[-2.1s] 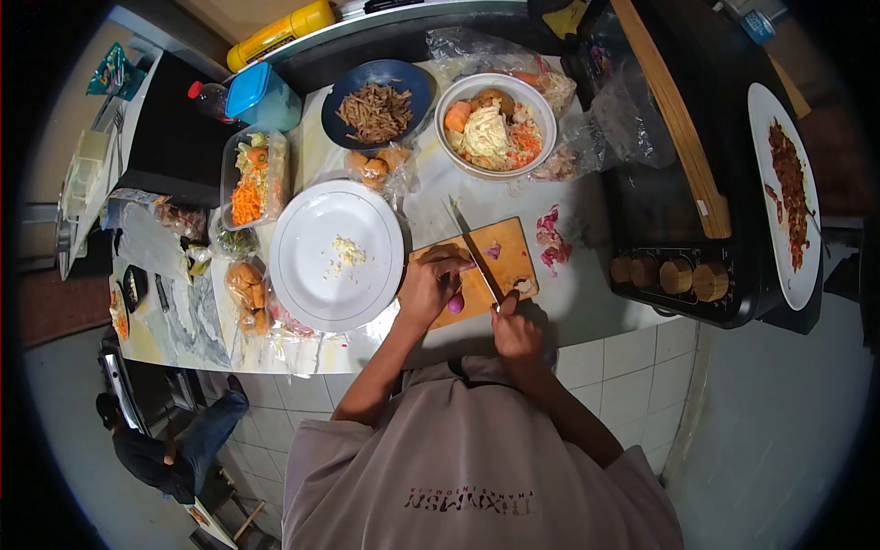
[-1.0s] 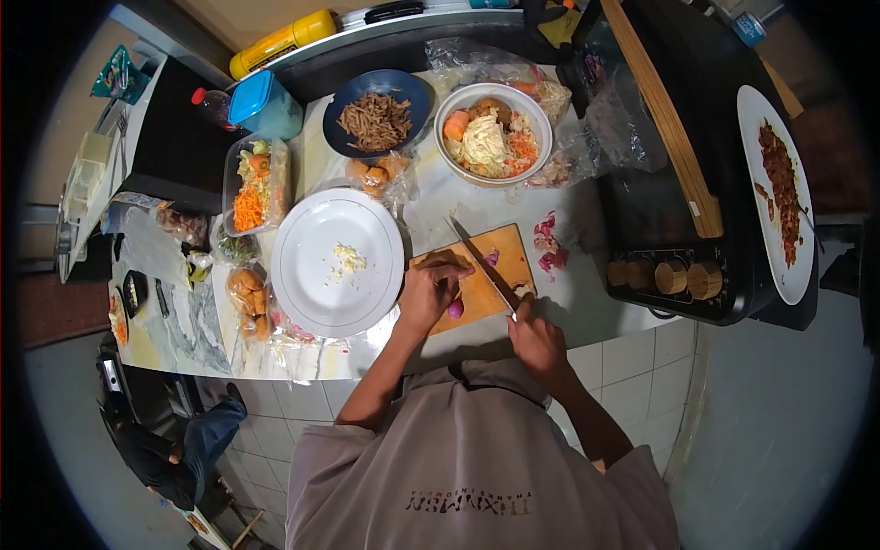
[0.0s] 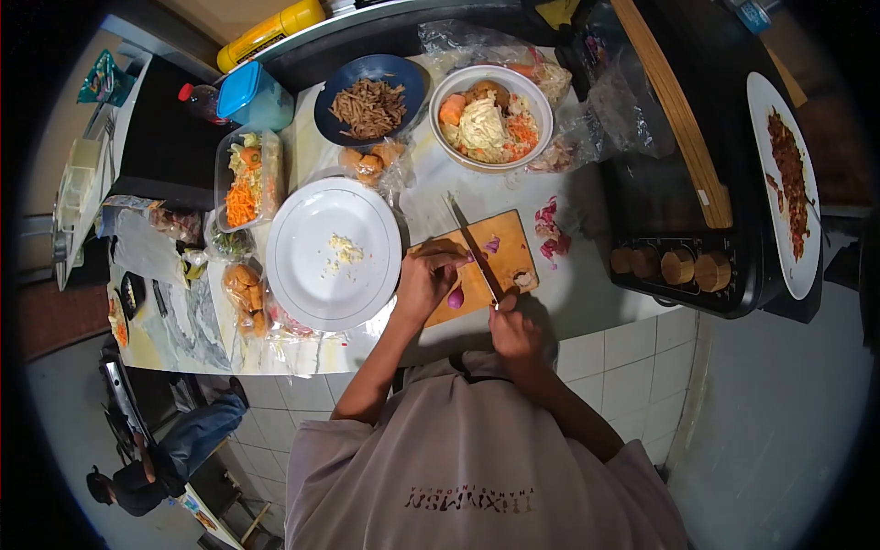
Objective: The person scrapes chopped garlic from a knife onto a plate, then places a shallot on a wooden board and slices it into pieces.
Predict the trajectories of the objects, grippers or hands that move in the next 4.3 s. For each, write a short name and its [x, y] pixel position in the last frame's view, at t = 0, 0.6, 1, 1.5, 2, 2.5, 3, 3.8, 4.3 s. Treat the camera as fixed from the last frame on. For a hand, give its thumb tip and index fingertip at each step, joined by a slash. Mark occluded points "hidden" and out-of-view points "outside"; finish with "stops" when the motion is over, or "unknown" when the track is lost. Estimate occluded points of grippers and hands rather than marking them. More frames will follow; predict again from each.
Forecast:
right hand: [489, 311]/[507, 307] [503, 301]/[519, 297] [500, 306]/[512, 308] [492, 313]/[505, 310] [502, 301]/[521, 286] [497, 309]/[508, 309] [492, 311]/[505, 307] [508, 300]/[524, 287] [510, 300]/[526, 286]

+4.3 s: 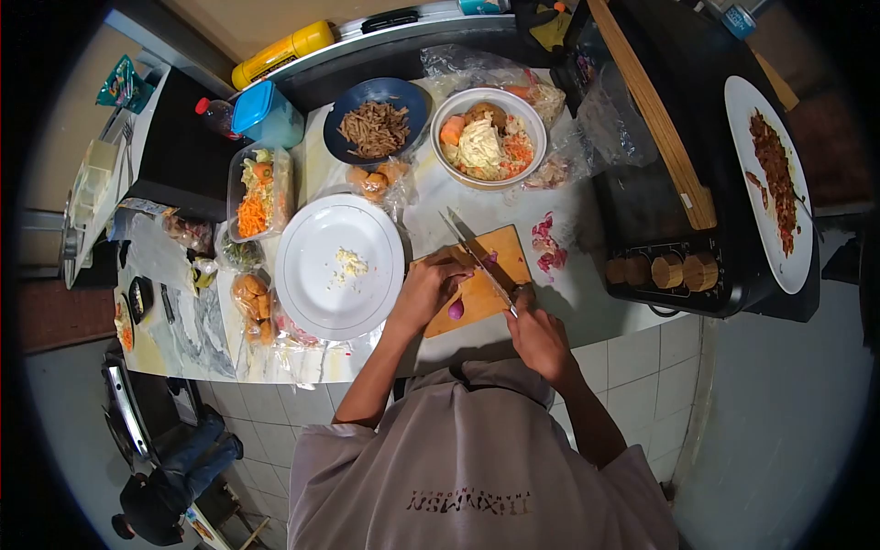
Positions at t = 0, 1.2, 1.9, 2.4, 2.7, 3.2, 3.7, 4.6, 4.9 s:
right hand: [508, 311]/[524, 297] [501, 317]/[516, 309] [505, 314]/[518, 306] [502, 315]/[515, 307] [500, 316]/[515, 306] [497, 315]/[513, 301] [500, 319]/[512, 315] [489, 315]/[505, 306] [492, 318]/[512, 302]

